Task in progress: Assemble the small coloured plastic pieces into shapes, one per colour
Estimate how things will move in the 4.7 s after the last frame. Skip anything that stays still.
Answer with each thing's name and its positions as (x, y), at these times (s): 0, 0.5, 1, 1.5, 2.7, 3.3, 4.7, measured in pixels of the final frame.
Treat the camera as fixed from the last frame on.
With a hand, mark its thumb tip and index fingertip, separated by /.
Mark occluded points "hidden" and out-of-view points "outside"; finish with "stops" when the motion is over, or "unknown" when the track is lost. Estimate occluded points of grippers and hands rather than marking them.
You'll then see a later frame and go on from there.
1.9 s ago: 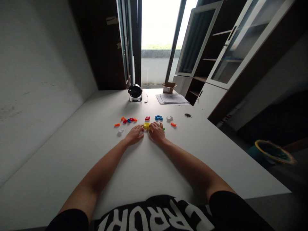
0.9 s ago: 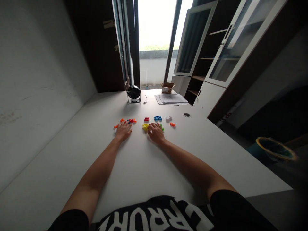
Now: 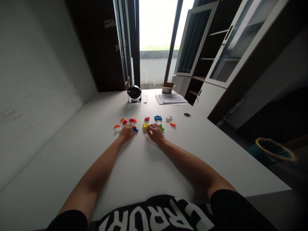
small blue plastic piece: (136, 130) (143, 129) stops
left hand: (134, 131)/(137, 129) (141, 130)/(141, 129) (142, 131)/(143, 131) (140, 131)/(142, 129) (143, 131)/(143, 129) stops

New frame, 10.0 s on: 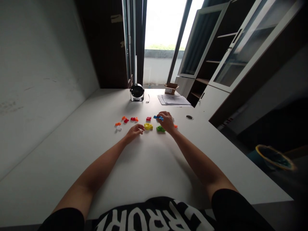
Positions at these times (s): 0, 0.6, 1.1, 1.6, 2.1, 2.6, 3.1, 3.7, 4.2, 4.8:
small white plastic piece: (119, 129) (119, 129) (119, 129) (119, 129) (119, 129) (119, 129) hidden hidden hidden (140, 131)
left hand: (143, 131)/(144, 128) (143, 131)/(144, 129) (144, 132)/(145, 130) (144, 132)/(145, 130) (144, 132)/(145, 130) (138, 129)/(140, 129) (129, 129)/(132, 126) (129, 129)/(133, 127) (132, 128)/(132, 126) (139, 131)/(142, 129)
right hand: (157, 118)/(157, 117) (161, 117)/(160, 116) (161, 117)/(160, 116) (161, 117)/(160, 116) (161, 116)/(160, 116) (159, 116)/(157, 116) (144, 137)/(141, 139) (143, 142)/(139, 143) (145, 140)/(141, 141) (146, 134)/(146, 134)

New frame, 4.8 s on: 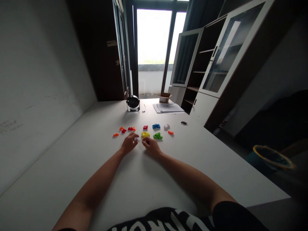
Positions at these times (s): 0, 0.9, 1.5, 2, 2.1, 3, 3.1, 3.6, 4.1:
left hand: (137, 140)/(139, 138) (140, 141)/(143, 140) (138, 139)/(141, 138) (140, 139)/(142, 140) (140, 139)/(142, 139) (142, 142)/(143, 141) stops

